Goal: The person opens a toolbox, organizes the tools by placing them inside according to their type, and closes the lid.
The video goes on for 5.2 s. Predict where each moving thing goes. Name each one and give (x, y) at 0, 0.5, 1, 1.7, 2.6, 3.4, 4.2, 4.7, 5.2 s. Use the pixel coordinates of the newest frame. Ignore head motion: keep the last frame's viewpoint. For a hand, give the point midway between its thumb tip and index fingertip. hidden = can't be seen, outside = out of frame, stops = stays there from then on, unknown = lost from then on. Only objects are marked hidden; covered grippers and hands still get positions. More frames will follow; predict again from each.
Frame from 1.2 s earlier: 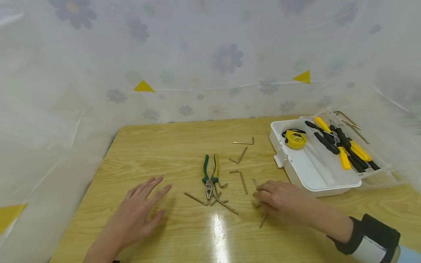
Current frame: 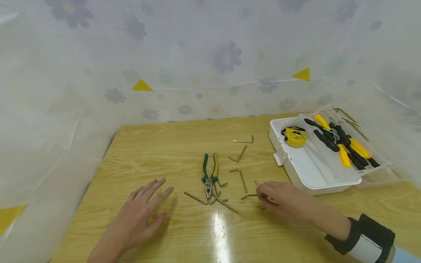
metal hex key: (252, 196) (257, 196) (259, 195) (284, 156) (366, 139) (355, 131) (349, 130) stops
metal hex key: (259, 187) (259, 187) (259, 187) (259, 187) (259, 187) (259, 187) (259, 187) (266, 196) (255, 203)
left hand: (171, 200) (171, 201) (171, 202) (182, 201) (222, 218) (218, 215) (190, 199) (173, 196) (173, 197)
right hand: (262, 201) (273, 198) (273, 204) (297, 170) (379, 145) (370, 136) (293, 164) (270, 195) (269, 206)

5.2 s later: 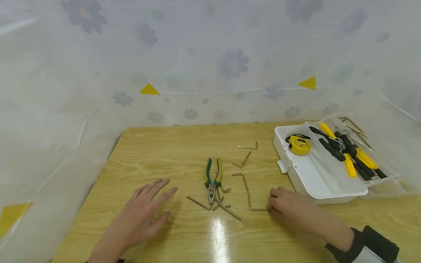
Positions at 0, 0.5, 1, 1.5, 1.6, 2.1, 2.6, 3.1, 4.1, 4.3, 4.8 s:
metal hex key: (259, 209) (255, 199) (254, 201) (251, 208) (253, 214) (259, 207) (301, 166) (366, 146) (363, 140) stops
left hand: (176, 201) (176, 202) (176, 203) (176, 203) (177, 203) (176, 204) (193, 206) (214, 218) (213, 218) (212, 218) (207, 218)
right hand: (272, 213) (270, 204) (265, 208) (266, 210) (269, 216) (277, 216) (315, 181) (379, 158) (384, 148) (385, 148) (372, 145)

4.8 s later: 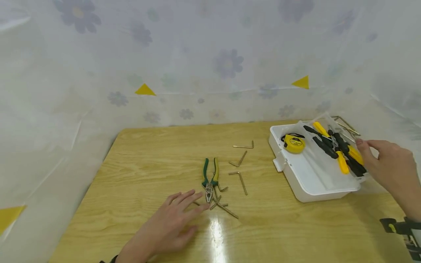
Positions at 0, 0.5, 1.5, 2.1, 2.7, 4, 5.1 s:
green and yellow pliers: (210, 182) (210, 182) (206, 183) (190, 181) stops
metal hex key: (242, 181) (242, 181) hidden hidden hidden (282, 169) (373, 143)
metal hex key: (241, 159) (241, 159) hidden (231, 183) hidden (263, 188) (263, 188)
metal hex key: (245, 147) (245, 147) (240, 171) (239, 174) (250, 173) stops
metal hex key: (198, 203) (198, 203) (193, 201) (203, 210) (229, 199) stops
metal hex key: (221, 189) (221, 189) hidden (205, 193) (239, 185) (243, 188) (243, 188)
left hand: (205, 217) (182, 210) (175, 209) (175, 208) (176, 209) (174, 208) (207, 217)
right hand: (363, 143) (258, 169) (216, 192) (218, 202) (248, 204) (281, 164) (384, 145)

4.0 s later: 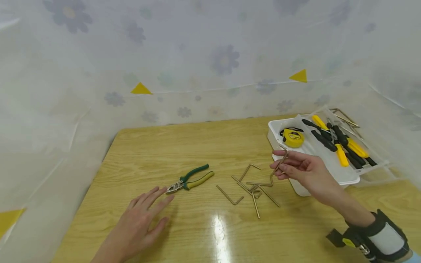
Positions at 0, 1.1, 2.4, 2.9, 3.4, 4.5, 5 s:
metal hex key: (280, 164) (373, 135) hidden (368, 139) stops
metal hex key: (262, 184) (262, 184) (262, 184) hidden hidden (254, 166) (312, 142)
metal hex key: (247, 171) (247, 171) (247, 171) (238, 177) (229, 182) (229, 176) (229, 176)
metal hex key: (268, 196) (268, 196) (268, 196) (266, 206) (264, 216) stops
metal hex key: (242, 186) (242, 186) (242, 186) (242, 186) (233, 189) (247, 188) (247, 188)
left hand: (173, 207) (206, 215) (204, 216) (185, 211) (182, 210) (182, 210) (198, 213)
right hand: (279, 159) (384, 137) (354, 135) (242, 183) (241, 186) (264, 169) (324, 146)

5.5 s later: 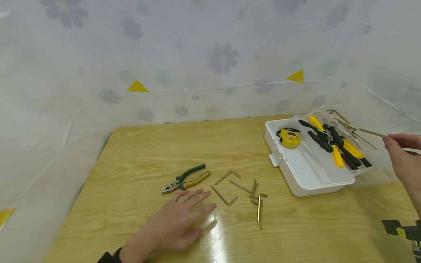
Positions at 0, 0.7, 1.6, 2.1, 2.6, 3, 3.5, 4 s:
metal hex key: (333, 141) (361, 139) stops
metal hex key: (259, 208) (259, 208) (259, 208) (259, 208) (257, 211) (252, 202) (263, 183) (264, 173)
metal hex key: (244, 188) (244, 188) (244, 188) (244, 188) (247, 186) (251, 184) (253, 188) (253, 188)
left hand: (210, 219) (206, 217) (196, 215) (171, 209) (168, 208) stops

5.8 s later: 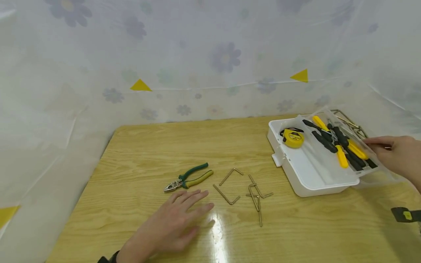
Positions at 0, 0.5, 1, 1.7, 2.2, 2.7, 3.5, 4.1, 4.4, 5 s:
metal hex key: (253, 197) (253, 197) (253, 197) (260, 193) (280, 171) (330, 143) (375, 139) (372, 143) stops
left hand: (206, 216) (194, 210) (183, 209) (176, 211) (182, 208) (204, 211) (217, 221) (215, 221) (212, 220) (187, 215)
right hand: (374, 143) (365, 136) (260, 198) (260, 195) (294, 180) (345, 159) (389, 149) (383, 143) (315, 155) (260, 193)

